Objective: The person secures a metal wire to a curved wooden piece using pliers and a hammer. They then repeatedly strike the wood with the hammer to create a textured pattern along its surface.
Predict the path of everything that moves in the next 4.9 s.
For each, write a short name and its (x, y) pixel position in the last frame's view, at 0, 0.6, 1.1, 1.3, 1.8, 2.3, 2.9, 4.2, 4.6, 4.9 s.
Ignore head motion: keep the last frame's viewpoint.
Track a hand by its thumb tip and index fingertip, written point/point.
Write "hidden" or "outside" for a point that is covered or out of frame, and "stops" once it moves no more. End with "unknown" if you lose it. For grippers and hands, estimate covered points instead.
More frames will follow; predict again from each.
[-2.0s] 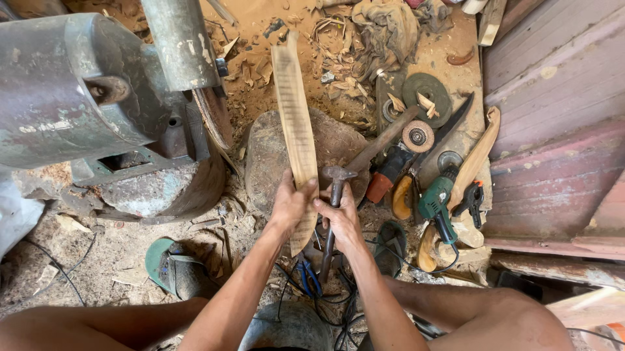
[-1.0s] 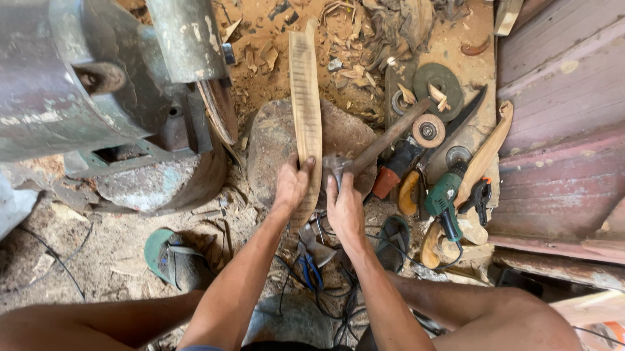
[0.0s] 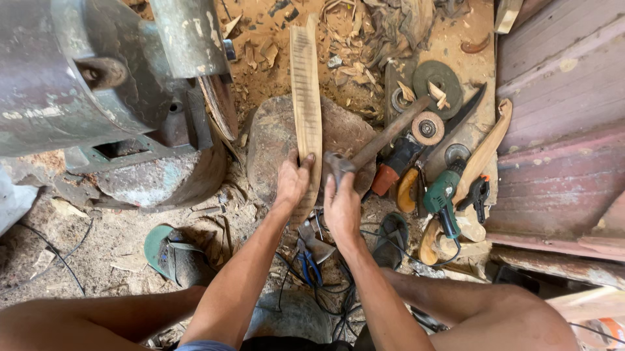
long curved pale wooden sheath with dark stripes on one side: (308, 122) (387, 180) (299, 206) (288, 218) (292, 219) (291, 221) (292, 224) (296, 225) (272, 189) (311, 191)
small hammer with dark metal handle: (340, 191) (382, 217) (341, 215) (355, 203) (348, 192) (340, 193) (338, 196) (343, 196) (356, 203) (394, 210)
left hand: (310, 158)/(301, 154) (311, 160)/(321, 152) (310, 148)/(304, 138) (312, 158)/(300, 145) (313, 163)/(302, 151) (314, 162)/(303, 151) (314, 163)/(304, 150) (315, 164)/(304, 151) (316, 160)/(327, 148) (354, 191)/(373, 176)
right hand: (330, 180)/(335, 180) (401, 173)/(367, 180) (327, 201)/(327, 198) (349, 179)/(346, 179) (338, 174)/(345, 172) (336, 177)/(340, 177) (333, 181)/(339, 181) (335, 183)/(341, 180) (368, 169)/(352, 180) (428, 176)/(380, 177)

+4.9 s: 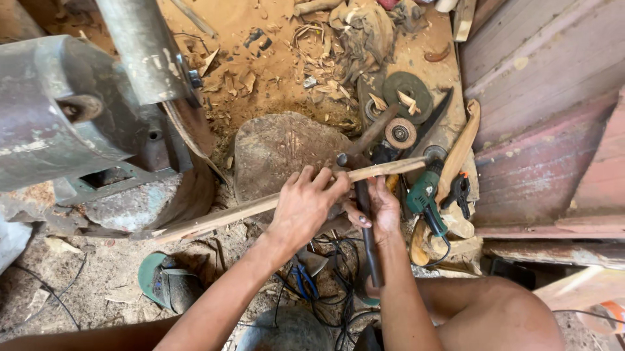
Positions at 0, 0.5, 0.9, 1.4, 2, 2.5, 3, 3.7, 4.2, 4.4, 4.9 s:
long curved pale wooden sheath with dark stripes on one side: (283, 199) (319, 177) (304, 150) (281, 139) (284, 138) (285, 139) (283, 135) (276, 150) (273, 142) (273, 138) (327, 130)
small hammer with dark metal handle: (365, 210) (373, 210) (339, 204) (323, 199) (319, 201) (317, 203) (319, 199) (327, 208) (327, 210) (323, 213) (345, 197)
left hand: (324, 195)/(339, 179) (325, 217)/(340, 210) (307, 178)/(305, 171) (286, 162)/(279, 158) (289, 162)/(280, 161) (290, 162)/(281, 163) (288, 163)/(284, 167) (271, 169)/(283, 170) (276, 169)/(297, 173) (273, 166)/(299, 172) (318, 191)/(324, 179)
right hand: (392, 175)/(349, 181) (353, 204)/(357, 186) (321, 195)/(328, 183) (313, 185)/(320, 183) (308, 189)/(317, 184) (310, 192)/(318, 184) (307, 190)/(316, 185) (318, 193)/(325, 195) (315, 191)/(319, 190) (313, 192)/(316, 189) (336, 175)/(339, 170)

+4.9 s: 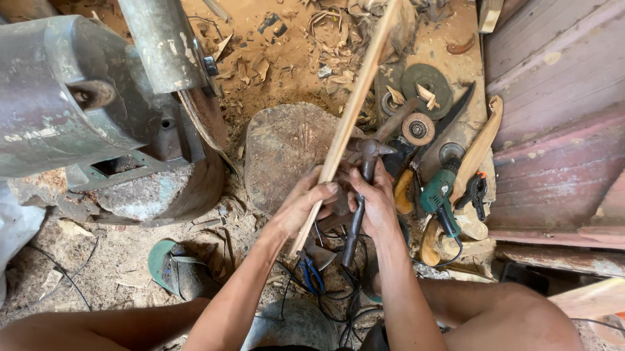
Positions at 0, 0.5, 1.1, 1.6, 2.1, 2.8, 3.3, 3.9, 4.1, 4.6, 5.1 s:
long curved pale wooden sheath with dark stripes on one side: (347, 125) (304, 95) (283, 108) (285, 114) (284, 116) (282, 123) (301, 114) (281, 107) (275, 110) stops
small hammer with dark metal handle: (361, 195) (381, 196) (335, 204) (336, 203) (339, 204) (365, 213) (350, 222) (340, 206) (333, 203) (332, 202) (328, 206)
left hand: (335, 189)/(340, 176) (327, 135)/(327, 128) (311, 147)/(308, 145) (316, 152)/(311, 148) (317, 153)/(312, 150) (300, 147)/(299, 143) (317, 163)/(315, 150) (305, 154)/(301, 146) stops
right hand: (353, 172)/(357, 167) (370, 180)/(370, 178) (319, 189)/(331, 186) (320, 188)/(332, 186) (324, 189)/(334, 189) (351, 186)/(359, 187) (341, 200)/(348, 194) (325, 191)/(335, 191) (316, 191)/(328, 187) (318, 190)/(330, 189) (314, 193)/(326, 191)

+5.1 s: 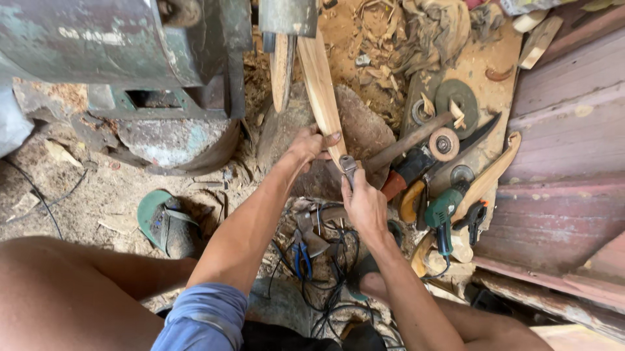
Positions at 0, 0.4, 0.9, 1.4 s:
long curved pale wooden sheath with dark stripes on one side: (319, 86) (321, 81) (320, 86) (365, 53)
small hammer with dark metal handle: (357, 195) (362, 194) (357, 195) (380, 216)
left hand: (341, 136)/(334, 129) (340, 136)/(333, 129) (340, 136)/(335, 130) (354, 171)/(361, 154)
right hand: (347, 179)/(358, 179) (348, 179)/(359, 182) (346, 179)/(356, 182) (387, 181)/(389, 182)

